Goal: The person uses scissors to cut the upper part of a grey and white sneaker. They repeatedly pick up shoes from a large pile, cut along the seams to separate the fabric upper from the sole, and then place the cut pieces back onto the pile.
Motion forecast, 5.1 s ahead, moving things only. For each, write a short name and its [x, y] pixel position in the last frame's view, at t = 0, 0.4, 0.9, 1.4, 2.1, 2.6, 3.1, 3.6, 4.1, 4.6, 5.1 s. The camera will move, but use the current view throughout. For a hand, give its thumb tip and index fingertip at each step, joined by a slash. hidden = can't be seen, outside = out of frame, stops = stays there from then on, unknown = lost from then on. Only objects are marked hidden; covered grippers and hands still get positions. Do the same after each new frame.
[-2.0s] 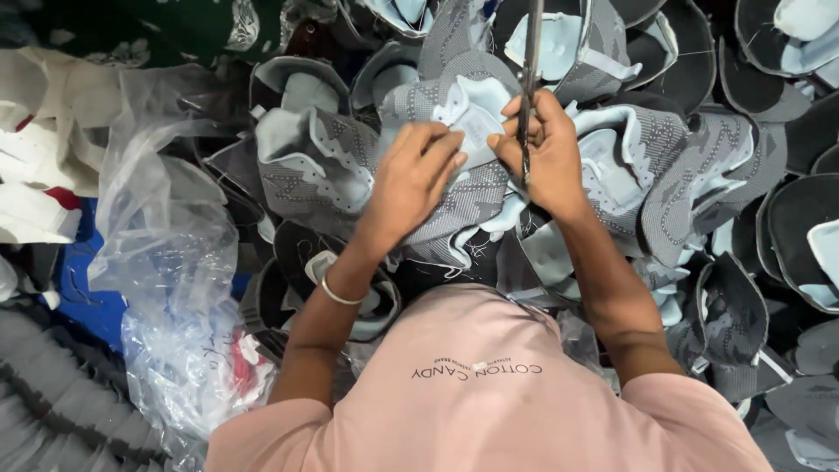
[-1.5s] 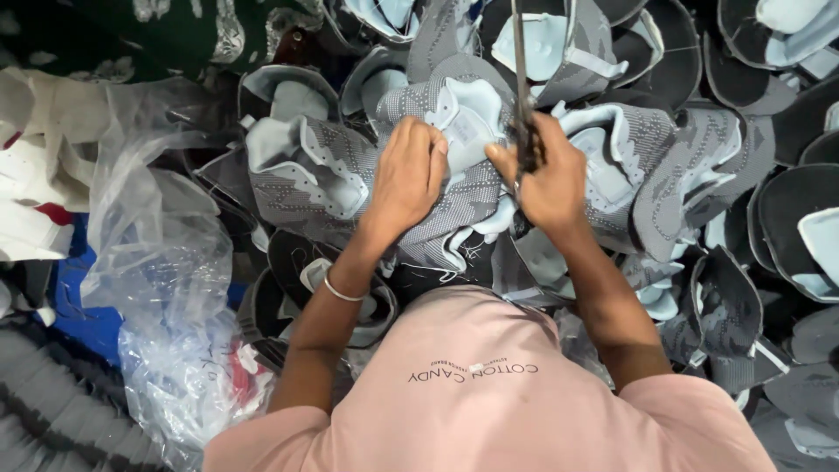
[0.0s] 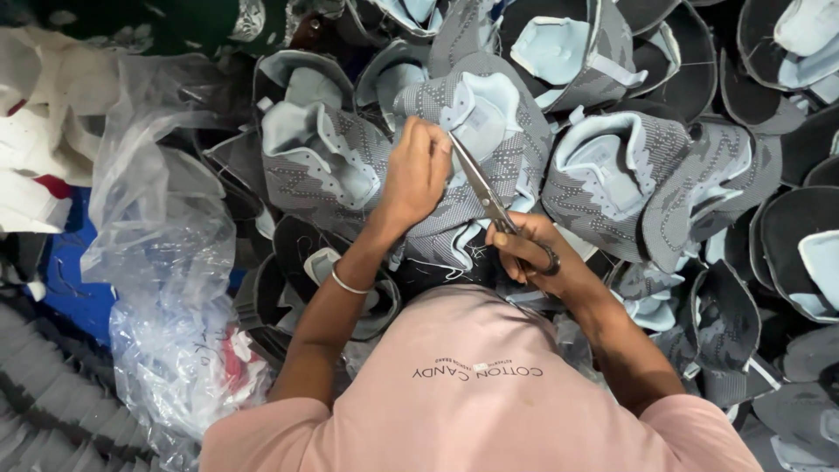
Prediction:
large metal scissors: [492, 203] [488, 208] [593, 149] [583, 124] [577, 139] [552, 165] [612, 134] [618, 145] [547, 176] [540, 163] [605, 105]
grey knit sneaker upper: [472, 151] [461, 154] [468, 146] [484, 152] [484, 171] [451, 133] [458, 130] [463, 167] [409, 126] [410, 127] [492, 137]
left hand: [439, 140]/[436, 141] [401, 104]/[398, 94] [398, 122]/[407, 100] [428, 146]/[425, 130] [448, 148]/[450, 122] [447, 139]/[426, 124] [434, 145]/[415, 132] [445, 176]/[435, 172] [431, 173]/[401, 158] [442, 178]/[418, 171] [454, 212]/[467, 193]
right hand: [497, 235]/[490, 245] [488, 243]/[489, 250] [543, 208]/[540, 169] [530, 189]/[517, 130] [506, 206]/[510, 143] [510, 183]/[553, 142] [546, 172]/[573, 143] [528, 174]/[558, 147] [532, 191]/[557, 174] [536, 181]/[562, 170] [526, 183]/[542, 126]

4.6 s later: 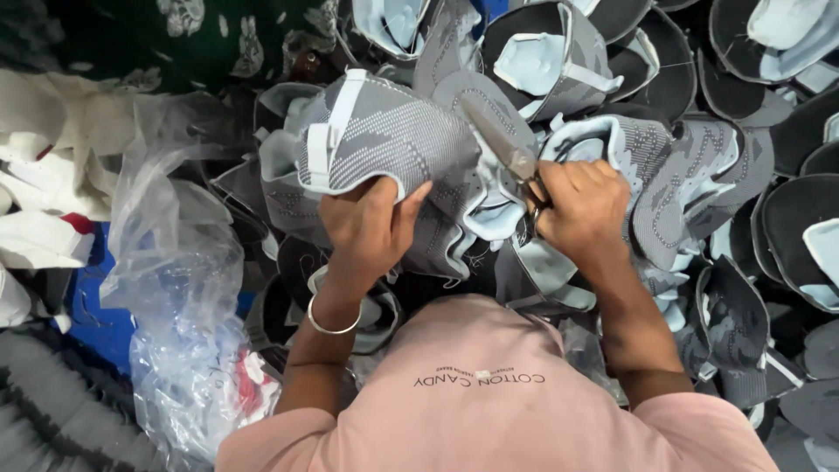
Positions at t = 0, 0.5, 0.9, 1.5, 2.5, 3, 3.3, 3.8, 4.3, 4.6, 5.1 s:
large metal scissors: [522, 168] [577, 106] [522, 163] [490, 198] [490, 205] [491, 200] [492, 192] [495, 201] [491, 202] [587, 150] [512, 168]
grey knit sneaker upper: [387, 142] [471, 145] [422, 130] [418, 123] [422, 129] [431, 126] [429, 127] [427, 120] [435, 124] [465, 112] [407, 96]
left hand: [421, 188]/[397, 183] [442, 220]/[452, 201] [423, 196]/[419, 176] [397, 186]/[397, 149] [414, 189]/[414, 162] [420, 194]/[419, 175] [416, 192]/[417, 174] [417, 190]/[415, 166] [418, 186]/[419, 171] [448, 216]/[443, 200] [435, 200]/[425, 193]
right hand: [520, 185]/[543, 173] [508, 187]/[519, 131] [481, 203]/[508, 147] [481, 233]/[501, 201] [482, 228]/[499, 217] [481, 227]/[507, 222] [470, 250]/[499, 193] [477, 237]/[512, 223] [479, 231]/[507, 230] [513, 198]/[534, 163] [478, 199]/[511, 165]

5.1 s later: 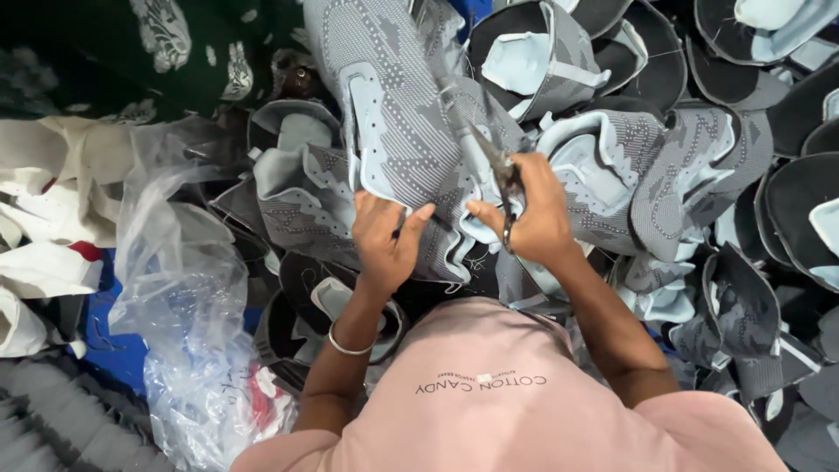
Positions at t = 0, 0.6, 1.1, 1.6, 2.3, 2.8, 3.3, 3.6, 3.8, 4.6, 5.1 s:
large metal scissors: [502, 168] [494, 170] [559, 90] [588, 82] [519, 108] [496, 92] [519, 130] [459, 236] [445, 227] [446, 226] [451, 246]
grey knit sneaker upper: [391, 105] [393, 112] [467, 121] [494, 174] [325, 109] hidden hidden hidden hidden hidden hidden
grey knit sneaker upper: [369, 39] [369, 39] [369, 39] [369, 39] [369, 39] [358, 3] [352, 76] [298, 77] [319, 68] [359, 101] [338, 149]
left hand: [426, 205]/[416, 200] [429, 213]/[426, 201] [434, 229]/[431, 213] [447, 262]/[452, 257] [402, 139]/[383, 144] [369, 60]/[372, 16] [366, 139]/[348, 119] [374, 149]/[364, 104] [368, 156]/[371, 112] [403, 186]/[400, 168] [286, 179]/[276, 179]
right hand: [470, 202]/[501, 165] [464, 206]/[483, 197] [514, 154]/[500, 96] [521, 144]/[521, 111] [483, 138]/[489, 112] [461, 123]/[464, 108] [490, 180]/[478, 165] [471, 292]/[438, 271] [453, 267]/[424, 264] [425, 285]/[438, 247] [458, 304]/[433, 277]

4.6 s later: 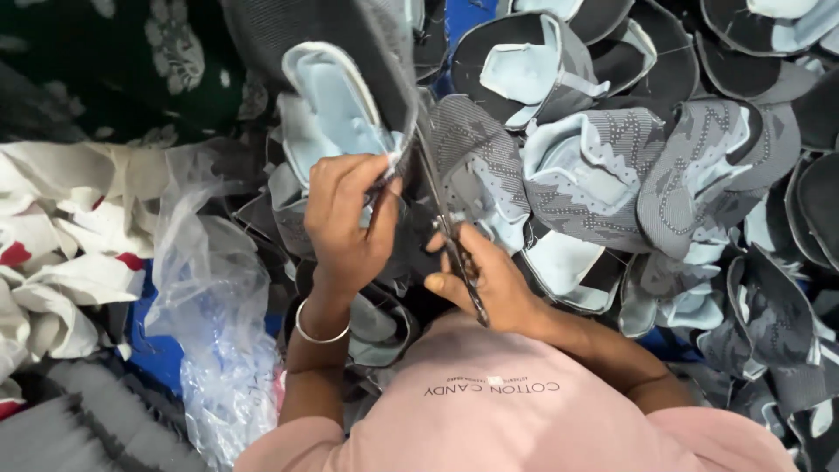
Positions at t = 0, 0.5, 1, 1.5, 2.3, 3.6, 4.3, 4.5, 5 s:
large metal scissors: [444, 223] [451, 243] [428, 194] [509, 134] [552, 183] [470, 206] [483, 214] stops
grey knit sneaker upper: [341, 98] [332, 147] [350, 159] [414, 155] [424, 167] [430, 160] [433, 161] [425, 155] [422, 153]
left hand: [396, 182]/[390, 163] [287, 180]/[280, 181] [339, 224]/[305, 230] [307, 177]/[294, 150] [423, 169]/[420, 167] [426, 145]/[419, 139] [368, 127]/[371, 134] [387, 158]/[373, 151] [292, 133]/[255, 114]
right hand: [425, 281]/[438, 243] [458, 297]/[437, 275] [426, 225]/[419, 233] [483, 182]/[470, 159] [510, 232]/[512, 211] [481, 222]/[471, 245] [483, 246]/[487, 254] [474, 246]/[481, 256] [467, 248]/[477, 253]

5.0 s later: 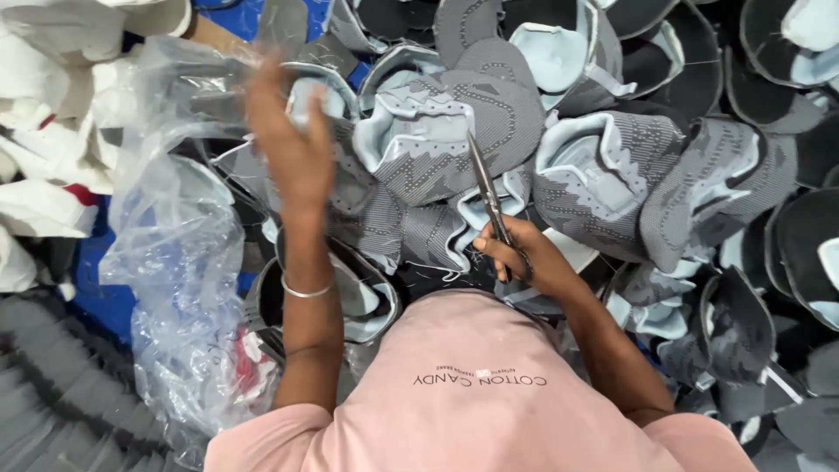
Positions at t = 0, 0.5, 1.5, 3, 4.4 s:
large metal scissors: [493, 207] [486, 201] [508, 121] [593, 123] [495, 158]
grey knit sneaker upper: [446, 135] [445, 133] [462, 130] [491, 137] [444, 121]
left hand: [314, 91]/[275, 61] [388, 119]/[374, 102] [470, 126]/[426, 88] [414, 155]/[424, 135] [436, 189]/[429, 159]
right hand: [477, 243]/[485, 249] [473, 240]/[479, 245] [492, 157]/[520, 153] [520, 170]/[542, 136] [460, 206]/[475, 173]

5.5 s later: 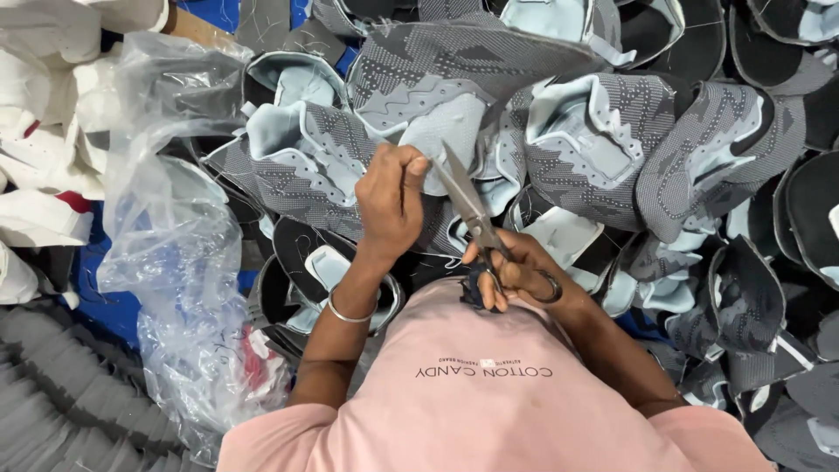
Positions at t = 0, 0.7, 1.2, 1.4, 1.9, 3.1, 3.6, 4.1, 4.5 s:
large metal scissors: [480, 228] [470, 222] [605, 108] [582, 160] [637, 125] [548, 171] [515, 201] [524, 213] [572, 249]
grey knit sneaker upper: [448, 98] [440, 92] [521, 154] [526, 158] [526, 149] [469, 140] [460, 120] [449, 119] [462, 146]
left hand: [421, 157]/[417, 160] [408, 150]/[408, 157] [446, 178]/[440, 171] [462, 156]/[456, 143] [478, 197]/[484, 181] [440, 159]/[430, 126] [483, 133]/[466, 133] [461, 136]/[451, 139] [438, 176]/[430, 179]
right hand: [509, 270]/[468, 258] [478, 267]/[460, 254] [542, 189]/[546, 149] [538, 187]/[540, 158] [560, 180]/[592, 167] [498, 209]/[503, 205] [511, 222]/[502, 228] [534, 232]/[522, 249] [602, 299]/[560, 290]

